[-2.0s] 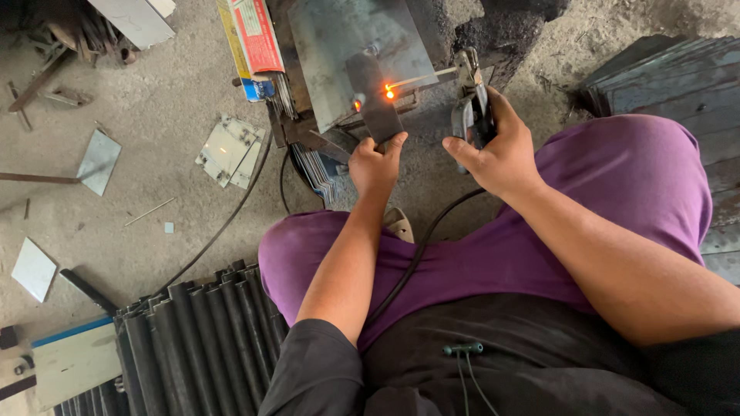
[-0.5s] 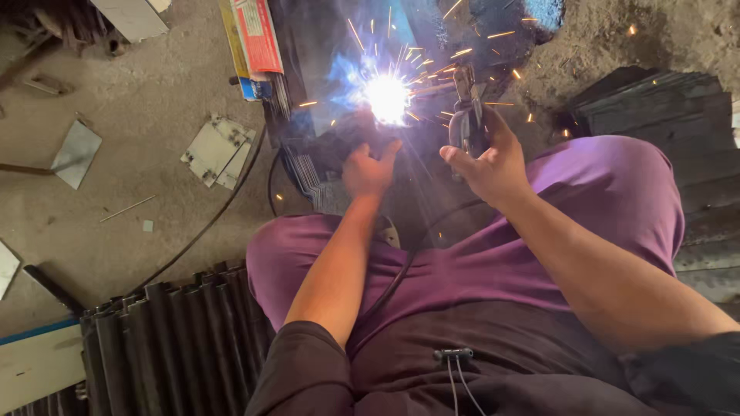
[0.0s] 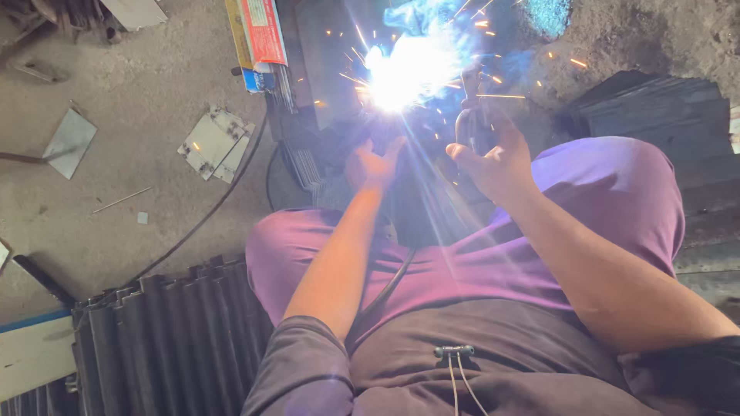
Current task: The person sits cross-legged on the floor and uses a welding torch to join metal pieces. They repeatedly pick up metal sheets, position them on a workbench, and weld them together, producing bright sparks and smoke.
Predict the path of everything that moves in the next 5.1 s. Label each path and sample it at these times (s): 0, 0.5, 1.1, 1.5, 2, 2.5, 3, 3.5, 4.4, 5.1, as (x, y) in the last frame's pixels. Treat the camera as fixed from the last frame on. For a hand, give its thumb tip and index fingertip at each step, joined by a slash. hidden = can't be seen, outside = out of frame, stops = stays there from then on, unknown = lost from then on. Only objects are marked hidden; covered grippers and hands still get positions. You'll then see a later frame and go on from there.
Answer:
black welding electrode holder with rod: (474, 121) (524, 86) (361, 154) (356, 144) (375, 140) (359, 134) (358, 131) (362, 131) (370, 129) (371, 152)
left hand: (401, 141)/(376, 147) (400, 155)/(391, 150) (428, 163)/(422, 152) (431, 162)/(431, 157) (437, 158)/(433, 149) (443, 161)/(440, 148) (430, 146)/(443, 155) (425, 148)/(437, 151) (419, 141)/(436, 162) (448, 183)/(458, 176)
right hand: (452, 147)/(464, 114) (502, 115)/(512, 80) (380, 174)/(370, 143) (376, 165)/(364, 132) (395, 152)/(387, 128) (380, 160)/(370, 126) (383, 158)/(369, 122) (385, 156)/(374, 121) (385, 151)/(380, 119) (390, 173)/(380, 139)

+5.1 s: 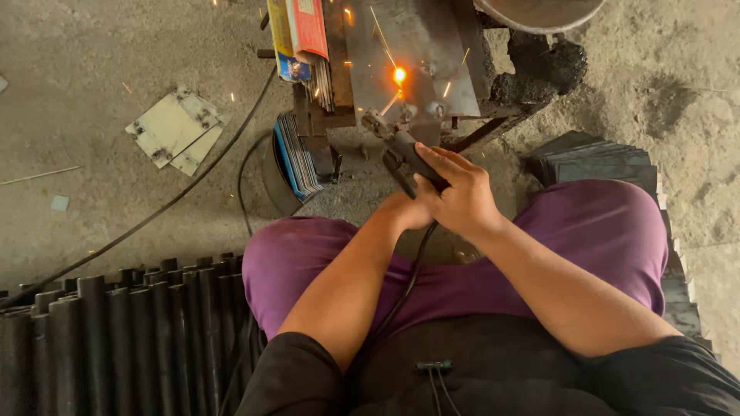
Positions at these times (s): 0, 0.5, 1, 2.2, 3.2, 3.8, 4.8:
black welding electrode holder with rod: (405, 154) (407, 148) (407, 147) (403, 149) (471, 131) (463, 124) (452, 127)
left hand: (446, 198)/(450, 193) (429, 173)/(429, 187) (438, 189)/(433, 186) (431, 205)/(425, 190) (406, 215)/(399, 197) (393, 213)/(387, 196) (389, 216)/(383, 199)
right hand: (419, 178)/(420, 143) (420, 178)/(420, 148) (430, 171)/(423, 145) (427, 168)/(423, 141) (443, 155)/(479, 119) (439, 149)/(465, 116) (428, 153)/(453, 122)

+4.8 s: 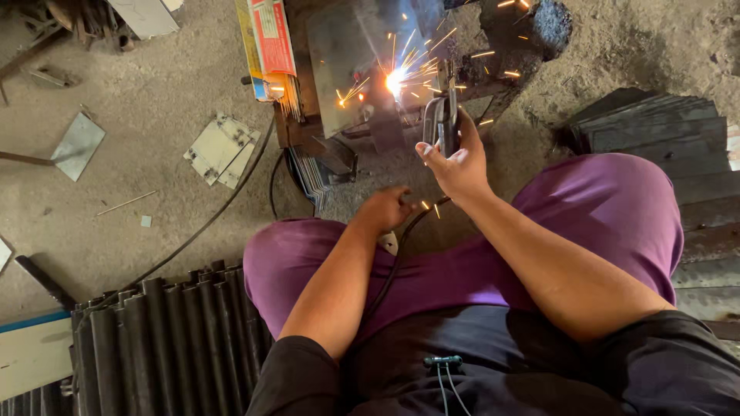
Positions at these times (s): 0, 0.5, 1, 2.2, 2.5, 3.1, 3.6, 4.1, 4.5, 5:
black welding electrode holder with rod: (444, 113) (442, 114) (441, 115) (453, 96) (442, 99) (432, 99) stops
steel plate with dark metal socket piece: (372, 65) (372, 65) (372, 65) (371, 76) (375, 93) (384, 84) stops
left hand: (414, 209)/(409, 192) (413, 207)/(408, 189) (409, 189)/(405, 175) (329, 151)/(352, 162) (317, 145)/(333, 165) (333, 175)/(338, 172) (331, 176)/(335, 174) (329, 173)/(333, 169) stops
right hand: (420, 146)/(447, 107) (419, 145)/(444, 108) (419, 146)/(437, 111) (434, 131)/(465, 85) (430, 132)/(451, 94) (423, 132)/(436, 94) (431, 122)/(438, 92) (432, 121)/(442, 93) (429, 120)/(437, 86) (429, 124)/(435, 95)

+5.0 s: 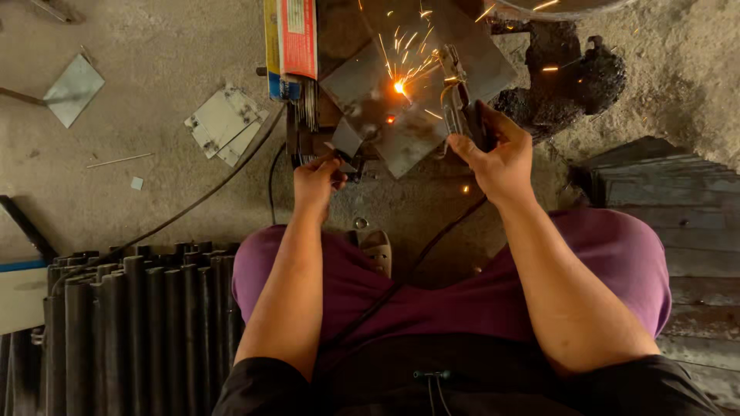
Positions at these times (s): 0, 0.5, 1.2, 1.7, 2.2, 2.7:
black welding electrode holder with rod: (460, 106) (463, 105) (459, 109) (460, 106) (539, 116) (610, 125)
left hand: (336, 161)/(342, 160) (334, 161)/(341, 158) (333, 161)/(337, 158) (336, 157)/(342, 156) (335, 153)/(341, 151) (417, 276)/(409, 269)
right hand: (452, 137)/(465, 107) (451, 142)/(478, 102) (450, 142)/(472, 104) (446, 142)/(464, 108) (455, 134)/(482, 98) (648, 102)/(610, 108)

